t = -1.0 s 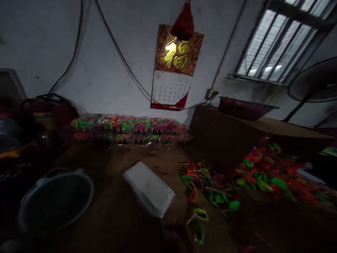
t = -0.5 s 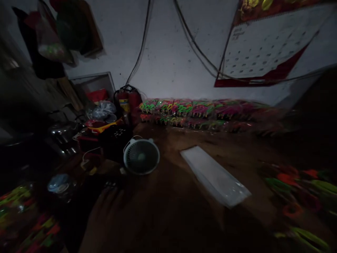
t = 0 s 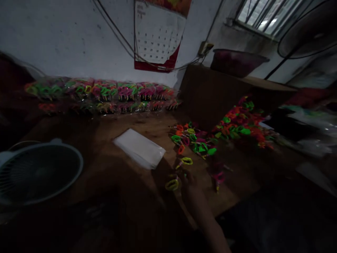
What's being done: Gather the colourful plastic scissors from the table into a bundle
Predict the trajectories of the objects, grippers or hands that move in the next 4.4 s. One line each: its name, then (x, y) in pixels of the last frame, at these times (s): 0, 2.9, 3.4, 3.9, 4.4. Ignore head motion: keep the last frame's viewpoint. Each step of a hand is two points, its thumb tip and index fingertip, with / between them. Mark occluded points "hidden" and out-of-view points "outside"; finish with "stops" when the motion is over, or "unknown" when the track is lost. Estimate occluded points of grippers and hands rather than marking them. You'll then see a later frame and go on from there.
bundle of colourful plastic scissors: hidden (108, 195) (109, 194) (110, 195) (105, 204)
green plastic scissors: hidden hidden hidden (119, 210) (103, 222)
right hand: (181, 186)/(172, 173) (155, 183)/(144, 176) (120, 216)/(114, 217) (108, 223)/(107, 220) (114, 222)/(113, 209)

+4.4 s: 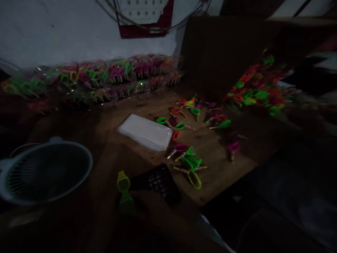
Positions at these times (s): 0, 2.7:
bundle of colourful plastic scissors: (124, 188) (129, 175)
green plastic scissors: (190, 151) (166, 142)
left hand: (128, 191)/(124, 181) (138, 182)/(133, 168)
right hand: (137, 203)/(133, 192) (162, 151)/(163, 143)

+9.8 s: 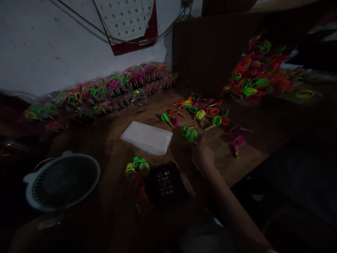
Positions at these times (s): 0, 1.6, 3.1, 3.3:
black perforated holder: (165, 183) (158, 171) stops
bundle of colourful plastic scissors: (137, 167) (137, 161) (135, 158) (135, 159)
green plastic scissors: (191, 136) (168, 176) hidden hidden
left hand: (149, 202)/(144, 184) (145, 183)/(142, 169) (150, 185)/(145, 171) (149, 184)/(144, 170)
right hand: (193, 145)/(195, 141) (166, 175)/(162, 172) unknown

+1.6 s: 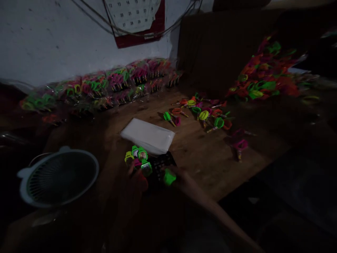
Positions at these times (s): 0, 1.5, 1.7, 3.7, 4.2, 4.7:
black perforated holder: (160, 172) (160, 171) (159, 170) (162, 167) (160, 183) (159, 182)
green plastic scissors: (167, 116) (167, 116) hidden (150, 173) hidden hidden
magenta plastic scissors: (177, 121) (177, 121) (177, 121) (177, 121) (181, 137) (184, 150)
left hand: (146, 183)/(142, 169) (151, 186)/(146, 171) (149, 185)/(145, 170) (152, 180)/(152, 164) (146, 180)/(146, 167) (134, 190)/(136, 174)

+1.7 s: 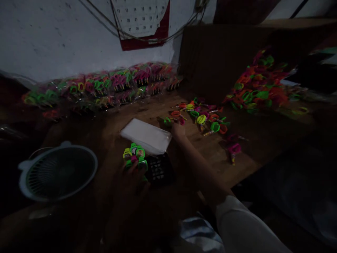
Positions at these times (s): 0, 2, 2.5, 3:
black perforated holder: (157, 169) (160, 165) (157, 181) (156, 180)
magenta plastic scissors: (181, 122) (181, 122) (181, 137) (181, 150)
left hand: (147, 182)/(143, 168) (150, 177)/(150, 162) (144, 177)/(144, 165) (132, 187)/(134, 171)

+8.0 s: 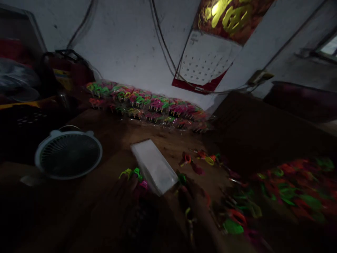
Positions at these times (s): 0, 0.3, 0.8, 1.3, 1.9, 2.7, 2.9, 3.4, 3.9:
bundle of colourful plastic scissors: (135, 177) (134, 179) (133, 182) (132, 186) (135, 182) stops
green plastic scissors: (182, 179) (162, 187) (162, 187) (162, 187) (162, 187) (162, 187) (162, 187) (164, 188) (149, 212)
yellow plastic scissors: (189, 215) (162, 241) (165, 219) (174, 230) (176, 240) (178, 252) stops
pink plastic scissors: hidden (164, 210) (164, 210) (176, 220) (167, 212) (158, 194) (154, 194) hidden hidden
orange plastic scissors: (206, 199) (190, 192) stops
left hand: (139, 209)/(140, 188) (134, 201)/(137, 181) unknown
right hand: (184, 185)/(184, 177) (186, 208)/(182, 196) (169, 217)/(169, 217) (183, 230)/(182, 228) (158, 215)/(166, 217) (139, 197)/(139, 194) (138, 199)/(135, 195) (151, 195)/(156, 194) (133, 214)/(132, 208)

